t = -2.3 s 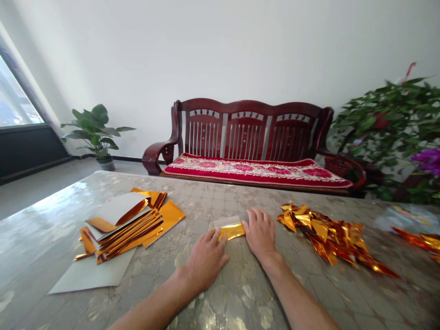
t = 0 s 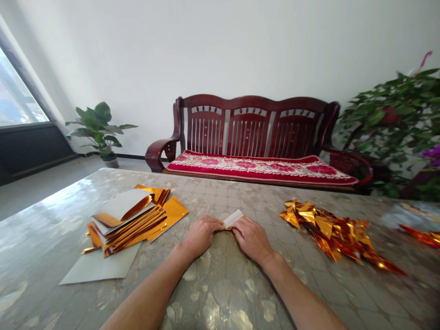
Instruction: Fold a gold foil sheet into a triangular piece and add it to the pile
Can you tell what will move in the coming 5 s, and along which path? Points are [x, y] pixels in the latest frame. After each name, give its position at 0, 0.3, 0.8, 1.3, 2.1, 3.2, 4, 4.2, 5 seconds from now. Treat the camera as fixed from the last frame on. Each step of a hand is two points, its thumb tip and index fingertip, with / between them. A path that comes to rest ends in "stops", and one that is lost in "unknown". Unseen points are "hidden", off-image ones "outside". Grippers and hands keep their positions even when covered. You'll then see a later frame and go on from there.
left hand: [215, 230]/[229, 230] [211, 229]/[227, 229] [209, 228]/[223, 230] [211, 228]/[223, 230] [214, 226]/[225, 225] [223, 222]/[223, 224] [216, 228]/[227, 228] [214, 230]/[227, 229] [226, 227]/[226, 229]
right hand: [235, 227]/[232, 229] [234, 224]/[234, 229] [233, 222]/[234, 226] [235, 221]/[235, 225] [236, 220]/[236, 223] [238, 219]/[237, 222] [237, 221]/[237, 227] stops

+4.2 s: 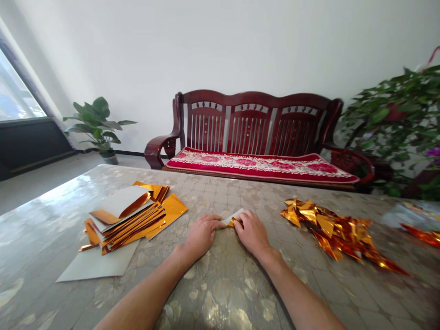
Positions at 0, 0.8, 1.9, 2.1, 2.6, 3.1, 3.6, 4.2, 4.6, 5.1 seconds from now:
left hand: [214, 229]/[227, 228] [226, 225]/[226, 227] [228, 224]/[225, 226] [228, 224]/[225, 226] [227, 224]/[225, 227] [226, 225]/[223, 225] [217, 224]/[224, 222] [224, 234]/[234, 234] [219, 229]/[227, 229] [223, 228]/[225, 229]

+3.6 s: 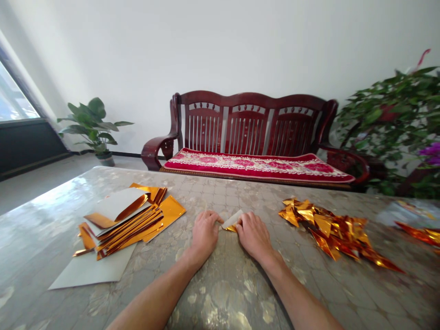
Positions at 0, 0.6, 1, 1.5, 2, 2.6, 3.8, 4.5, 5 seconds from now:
left hand: [215, 225]/[223, 223] [223, 235]/[233, 235] [218, 230]/[225, 230] [221, 229]/[224, 230] [223, 231]/[226, 234] [222, 231]/[227, 230] [222, 228]/[230, 225] [222, 230]/[229, 225] [217, 229]/[230, 225]
right hand: [240, 224]/[241, 224] [240, 223]/[241, 224] [239, 224]/[241, 225] [239, 225]/[240, 225] [239, 226]/[234, 229] [235, 229]/[232, 229] [236, 224]/[235, 224] stops

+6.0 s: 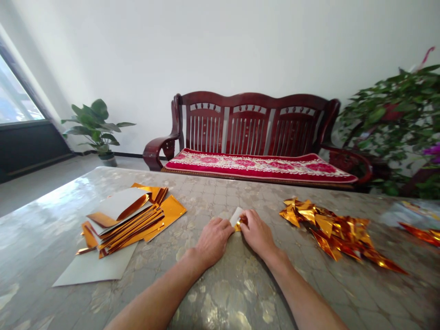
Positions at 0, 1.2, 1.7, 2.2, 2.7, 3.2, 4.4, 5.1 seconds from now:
gold foil sheet: [238, 221] [236, 232] [239, 237] [239, 238] [238, 239] stops
left hand: [230, 235]/[235, 236] [238, 248]/[239, 242] [241, 251]/[244, 242] [239, 252]/[240, 237] stops
right hand: [244, 223]/[241, 219] [241, 225]/[241, 224] [242, 227]/[242, 224] [242, 227]/[240, 227] [243, 228]/[238, 229] [242, 229]/[236, 229] [243, 232]/[238, 235] [243, 233]/[239, 237]

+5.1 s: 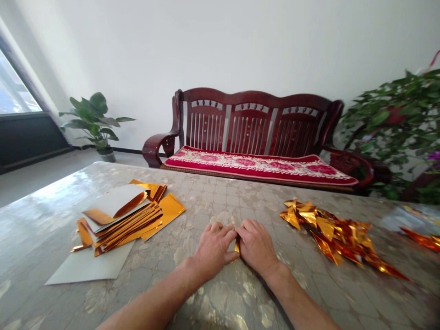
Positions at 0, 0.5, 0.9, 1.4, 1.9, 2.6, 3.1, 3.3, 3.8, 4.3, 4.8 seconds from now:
gold foil sheet: [236, 243] [237, 242] [237, 243] [237, 243] [239, 242] [235, 232] stops
left hand: [237, 254]/[238, 237] [236, 253]/[235, 233] [236, 252]/[234, 232] [237, 251]/[235, 232] [237, 250]/[242, 237] [230, 242]/[233, 241] [230, 250]/[237, 245] [230, 251]/[241, 245] [229, 254]/[240, 247] [232, 252]/[241, 245] [233, 252]/[239, 250]
right hand: [242, 234]/[238, 238] [242, 233]/[236, 233] [247, 236]/[235, 230] [247, 235]/[236, 230] [249, 233]/[237, 224] [242, 235]/[235, 236] [244, 233]/[242, 236] [242, 230]/[242, 235] [242, 231]/[241, 234] [242, 231]/[241, 233] [246, 229]/[239, 222]

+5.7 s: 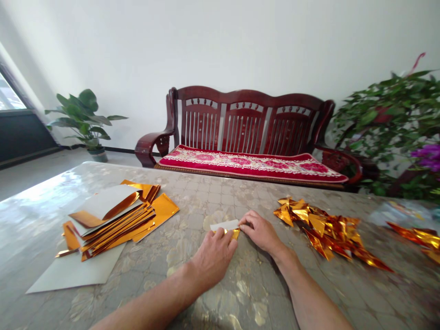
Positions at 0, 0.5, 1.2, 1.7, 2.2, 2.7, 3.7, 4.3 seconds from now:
left hand: [228, 251]/[233, 248] [226, 250]/[236, 240] [227, 251]/[237, 240] [227, 248]/[236, 246] [220, 233]/[222, 218] [220, 228]/[221, 227] [220, 229]/[220, 233] [230, 246]/[225, 239]
right hand: [242, 225]/[240, 227] [244, 225]/[241, 227] [243, 221]/[241, 221] [242, 227]/[236, 216] [242, 228]/[239, 223] [243, 228]/[239, 228] [242, 228]/[236, 231] [239, 230]/[241, 229]

